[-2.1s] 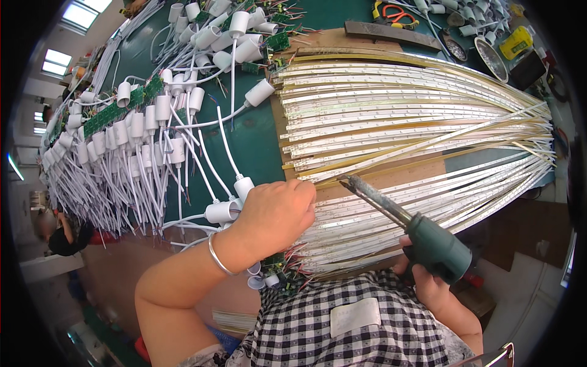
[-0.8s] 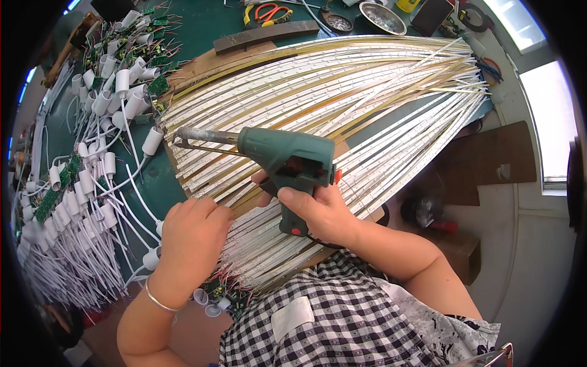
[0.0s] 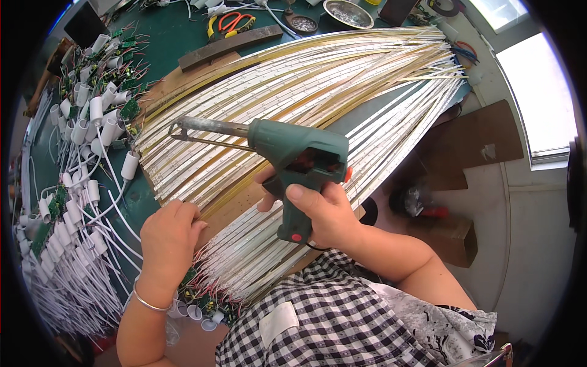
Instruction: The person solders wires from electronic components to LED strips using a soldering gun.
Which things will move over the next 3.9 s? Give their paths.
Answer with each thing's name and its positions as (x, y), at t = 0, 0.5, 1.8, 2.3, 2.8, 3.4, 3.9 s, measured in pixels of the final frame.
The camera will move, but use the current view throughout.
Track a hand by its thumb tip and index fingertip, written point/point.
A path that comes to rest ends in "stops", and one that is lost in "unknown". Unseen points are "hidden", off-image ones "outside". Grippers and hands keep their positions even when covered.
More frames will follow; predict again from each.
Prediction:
green soldering gun: (286, 152) (328, 139) (283, 149) (313, 143) (317, 143) (326, 137) (323, 141)
white end cap with cable and circuit board: (130, 165) (130, 165) (130, 165) (130, 165) (130, 165) (132, 161) (127, 213)
long white LED strip: (316, 121) (300, 127) (320, 101) (331, 95) (294, 136) stops
left hand: (199, 226)/(193, 220) (205, 232)/(198, 227) (210, 235)/(202, 226) (208, 238)/(202, 232) (210, 237)/(203, 236) (140, 160)/(126, 149) (129, 224)/(124, 200)
right hand: (287, 193)/(267, 161) (329, 178)/(304, 143) (289, 192)/(271, 161) (317, 187)/(298, 152) (321, 188)/(303, 151) (330, 180)/(309, 148) (325, 183)/(309, 148)

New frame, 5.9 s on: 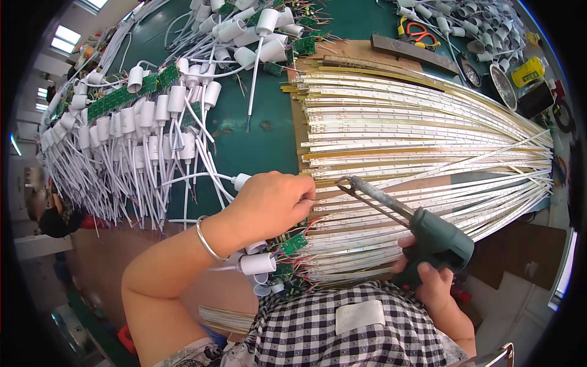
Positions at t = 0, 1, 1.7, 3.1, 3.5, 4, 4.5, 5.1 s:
green soldering gun: (431, 233) (410, 250) (399, 248) (401, 248) (397, 248) (395, 247) (436, 185) (422, 178)
right hand: (425, 265)/(415, 228) (400, 282)/(395, 249) (390, 279)/(386, 259) (390, 279)/(387, 257) (386, 283)/(385, 264) (387, 281)/(386, 265) (427, 226)/(415, 177) unknown

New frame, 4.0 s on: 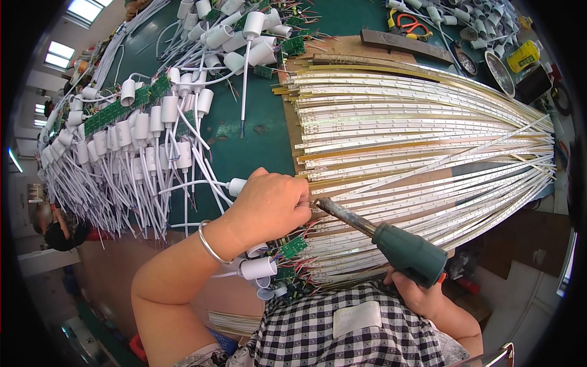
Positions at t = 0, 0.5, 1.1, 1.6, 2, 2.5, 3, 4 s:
green soldering gun: (397, 245) (435, 180) (420, 173) (408, 168) (415, 173) (424, 179) (433, 185) (396, 251)
left hand: (298, 208)/(295, 207) (298, 206)/(293, 205) (306, 208)/(305, 199) (306, 211)/(304, 207) (305, 210)/(310, 203) (304, 209)/(299, 206) stops
right hand: (390, 280)/(388, 263) (426, 223)/(413, 173) unknown

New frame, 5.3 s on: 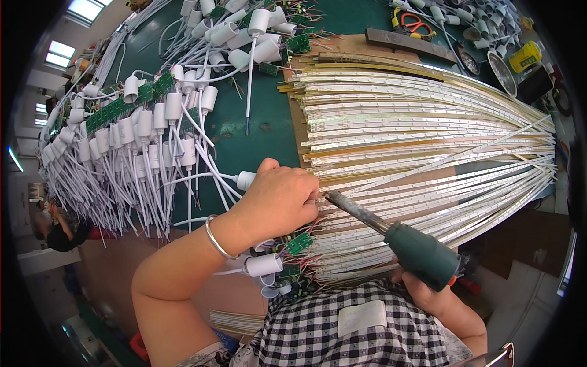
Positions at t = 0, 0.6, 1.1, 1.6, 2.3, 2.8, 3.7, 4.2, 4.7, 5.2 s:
green soldering gun: (411, 248) (422, 248) (419, 247) (416, 247) (416, 246) (556, 160) (446, 243) (412, 246) (406, 241) (461, 266)
right hand: (398, 279)/(395, 261) (413, 278)/(410, 248) (407, 277)/(404, 255) (404, 278)/(402, 257) (406, 278)/(403, 248) (542, 172)/(538, 149) (436, 274)/(432, 236) (402, 274)/(399, 255) (399, 271)/(395, 254) (438, 293)/(447, 257)

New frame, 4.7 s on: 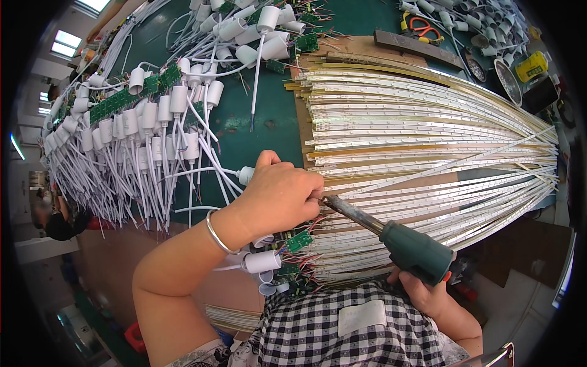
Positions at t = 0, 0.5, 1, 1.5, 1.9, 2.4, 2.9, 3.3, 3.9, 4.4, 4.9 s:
green soldering gun: (405, 245) (459, 272) (484, 286) (443, 186) (425, 182) (425, 186) (426, 185) (438, 196) (410, 245) (432, 237) (442, 229)
white end cap with cable and circuit board: (247, 175) (245, 171) (245, 159) (248, 172) (245, 175) stops
left hand: (307, 204)/(305, 204) (309, 200)/(305, 197) (311, 186)/(305, 183) (308, 199)/(305, 197) (307, 204)/(304, 204) stops
right hand: (397, 275)/(394, 257) (436, 298)/(446, 262) (459, 307)/(462, 275) (424, 227)/(421, 174) (408, 221)/(400, 173) (406, 227)/(401, 173) (406, 225)/(401, 172) (411, 238)/(407, 193) (401, 275)/(400, 239) (417, 266)/(413, 230) (425, 259)/(421, 220)

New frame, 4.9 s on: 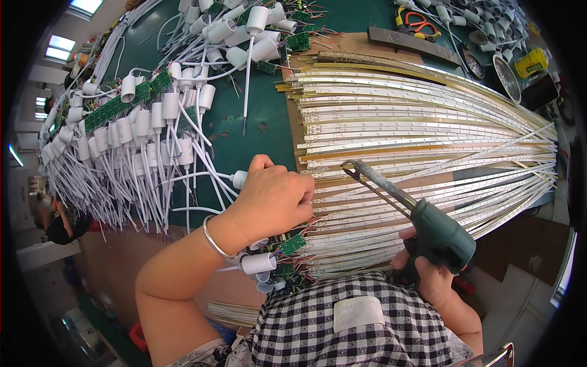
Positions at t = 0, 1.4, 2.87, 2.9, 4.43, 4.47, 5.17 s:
green soldering gun: (436, 229) (428, 179) (430, 183) (430, 183) (406, 243) (406, 242) (429, 237)
right hand: (418, 260)/(415, 220) (415, 216)/(400, 179) (411, 219)/(402, 178) (410, 220)/(402, 179) (396, 278)/(392, 253) (396, 279)/(392, 253) (413, 267)/(411, 229)

